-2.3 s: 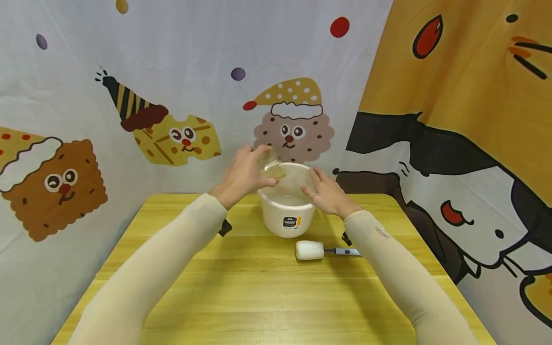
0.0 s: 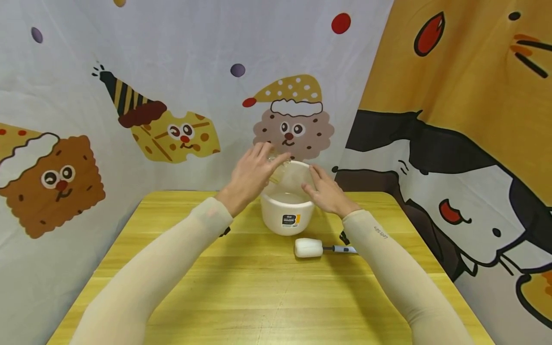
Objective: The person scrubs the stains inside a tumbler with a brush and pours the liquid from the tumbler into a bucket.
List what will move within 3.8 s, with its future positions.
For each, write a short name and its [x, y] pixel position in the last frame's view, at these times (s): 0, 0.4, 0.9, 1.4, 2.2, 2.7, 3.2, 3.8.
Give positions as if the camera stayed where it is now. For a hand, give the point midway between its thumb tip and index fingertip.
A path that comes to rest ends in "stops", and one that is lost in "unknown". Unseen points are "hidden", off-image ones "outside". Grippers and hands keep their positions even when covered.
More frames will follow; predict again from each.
yellow glass tumbler: [277, 171] [274, 171] [271, 174] [270, 176] [264, 185] [261, 200] [256, 219] [248, 247]
left hand: [281, 167] [280, 169] [277, 171] [275, 175] [268, 185] [265, 199] [261, 219] [251, 247]

